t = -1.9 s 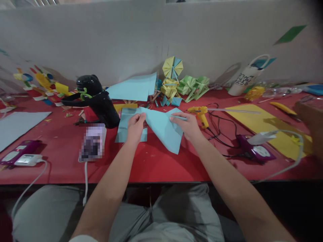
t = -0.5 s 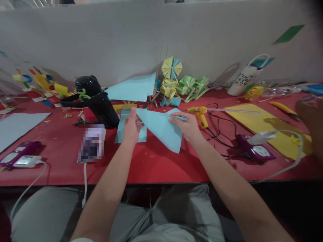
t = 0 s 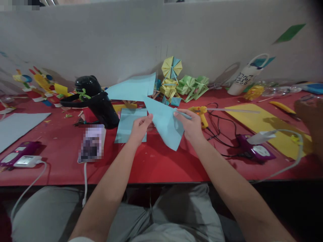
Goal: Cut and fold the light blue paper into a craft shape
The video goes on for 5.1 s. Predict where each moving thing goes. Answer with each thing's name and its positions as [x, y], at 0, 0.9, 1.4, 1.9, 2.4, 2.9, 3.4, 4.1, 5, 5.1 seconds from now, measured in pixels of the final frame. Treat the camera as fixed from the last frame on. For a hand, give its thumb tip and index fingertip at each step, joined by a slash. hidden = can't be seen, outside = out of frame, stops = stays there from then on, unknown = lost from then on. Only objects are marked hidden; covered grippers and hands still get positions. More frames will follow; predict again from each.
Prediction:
light blue paper folded into a triangle with a flap: [167, 123] [169, 118] [169, 112] [159, 127] [158, 118] [163, 123] [171, 139] [160, 125] stops
left hand: [153, 116]/[154, 123] [165, 125]/[159, 135] [162, 129]/[158, 133] [144, 115]/[145, 110] [146, 116]/[141, 116] [149, 120]/[148, 115] [163, 133]/[161, 129] [152, 117]/[155, 120] [155, 117]/[152, 122] [155, 117]/[152, 123]
right hand: [174, 113]/[175, 112] [180, 109]/[181, 108] [181, 108]/[184, 106] [173, 122]/[170, 121] [171, 115]/[170, 109] [170, 119]/[171, 117] [168, 123]/[165, 123] [169, 119]/[170, 121] [162, 123]/[164, 121] [162, 124]/[164, 121]

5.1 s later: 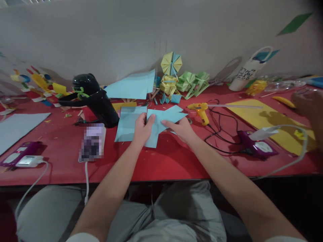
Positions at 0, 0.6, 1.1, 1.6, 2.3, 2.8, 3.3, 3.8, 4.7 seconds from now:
light blue paper folded into a triangle with a flap: [159, 122] [159, 122] [163, 121] [172, 113] [174, 110] [173, 108] [154, 108] [159, 114] [161, 119]
left hand: [155, 114]/[152, 120] [154, 114]/[149, 122] [157, 115]/[152, 124] [161, 120]/[155, 127] [161, 130]/[159, 128] [156, 118]/[155, 118] [139, 108]/[134, 114] [147, 113]/[142, 113] [151, 114]/[149, 119]
right hand: [162, 121]/[164, 119] [162, 122]/[164, 120] [164, 119]/[168, 119] [172, 112]/[175, 112] [177, 109]/[180, 108] [178, 107]/[178, 109] [166, 125]/[165, 126] [164, 123]/[166, 124] [165, 121]/[168, 122]

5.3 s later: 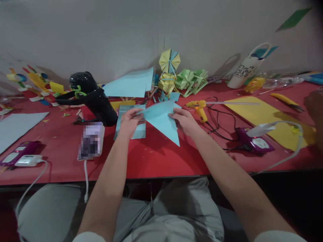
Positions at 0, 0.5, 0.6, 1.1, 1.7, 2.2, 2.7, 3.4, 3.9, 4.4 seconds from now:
light blue paper folded into a triangle with a flap: [162, 118] [166, 136] [167, 137] [163, 128] [161, 125] [163, 124] [164, 123] [164, 122] [164, 126] [163, 125]
left hand: [145, 114]/[143, 111] [152, 123]/[150, 132] [157, 128]/[153, 132] [157, 120]/[153, 123] [157, 117]/[156, 120] [157, 117]/[155, 122] [156, 118]/[156, 118] stops
right hand: [167, 115]/[169, 113] [165, 125]/[162, 124] [164, 127]/[160, 125] [167, 115]/[162, 115] [163, 120]/[165, 120] [162, 122]/[163, 119] [163, 122]/[168, 126] [163, 121]/[163, 119] [167, 112]/[166, 118] [166, 113]/[167, 121]

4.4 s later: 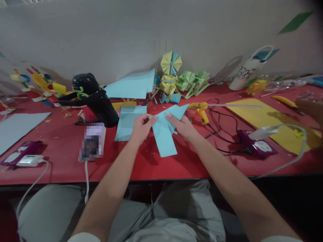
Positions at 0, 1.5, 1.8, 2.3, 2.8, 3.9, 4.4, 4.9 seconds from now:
light blue paper folded into a triangle with a flap: [165, 127] [171, 116] [176, 112] [176, 111] [177, 111] [169, 116] [164, 117] [165, 138]
left hand: [158, 117]/[156, 121] [168, 124]/[166, 127] [166, 121]/[164, 129] [166, 122]/[163, 130] [165, 123]/[164, 128] [162, 119]/[158, 124] [154, 118]/[153, 122] [159, 131]/[156, 136]
right hand: [167, 115]/[168, 123] [174, 110]/[175, 116] [179, 107]/[179, 112] [180, 106]/[181, 113] [180, 106]/[181, 113] [171, 111]/[174, 117] [173, 111]/[173, 113] [165, 130]/[164, 128]

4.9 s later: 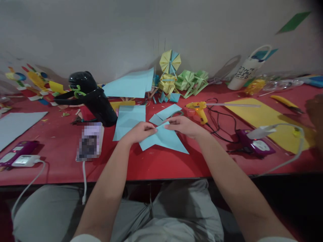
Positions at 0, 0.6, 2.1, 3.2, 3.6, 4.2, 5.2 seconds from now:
light blue paper folded into a triangle with a flap: [164, 138] [164, 140] [163, 138] [159, 117] [159, 124] [160, 127] [159, 127]
left hand: [158, 130]/[155, 135] [160, 130]/[159, 133] [154, 126]/[156, 128] [149, 116]/[147, 118] [157, 119]/[153, 116] [155, 119]/[153, 117] [156, 120]/[156, 116]
right hand: [164, 129]/[163, 127] [160, 130]/[163, 131] [160, 123]/[163, 128] [164, 116]/[165, 118] [162, 121]/[163, 120] [161, 123]/[163, 126] [160, 123]/[161, 125]

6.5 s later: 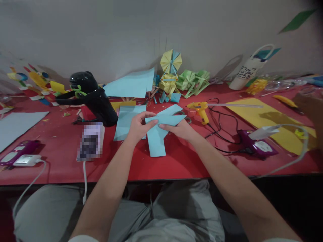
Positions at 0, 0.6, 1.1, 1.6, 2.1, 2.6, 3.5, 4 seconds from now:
light blue paper folded into a triangle with a flap: [159, 128] [158, 127] [158, 127] [163, 122] [161, 122] [164, 120] [161, 122] [161, 123]
left hand: [158, 121]/[156, 116] [157, 119]/[155, 117] [157, 119]/[155, 116] [149, 115]/[149, 112] [152, 118]/[154, 116] [152, 120]/[153, 116] [146, 112]/[150, 114] [150, 111]/[151, 115]
right hand: [161, 126]/[159, 121] [160, 127]/[159, 123] [161, 126]/[158, 123] [166, 122]/[161, 121] [163, 124]/[158, 125] [164, 123]/[159, 125] [163, 121]/[167, 128] [163, 120]/[167, 124]

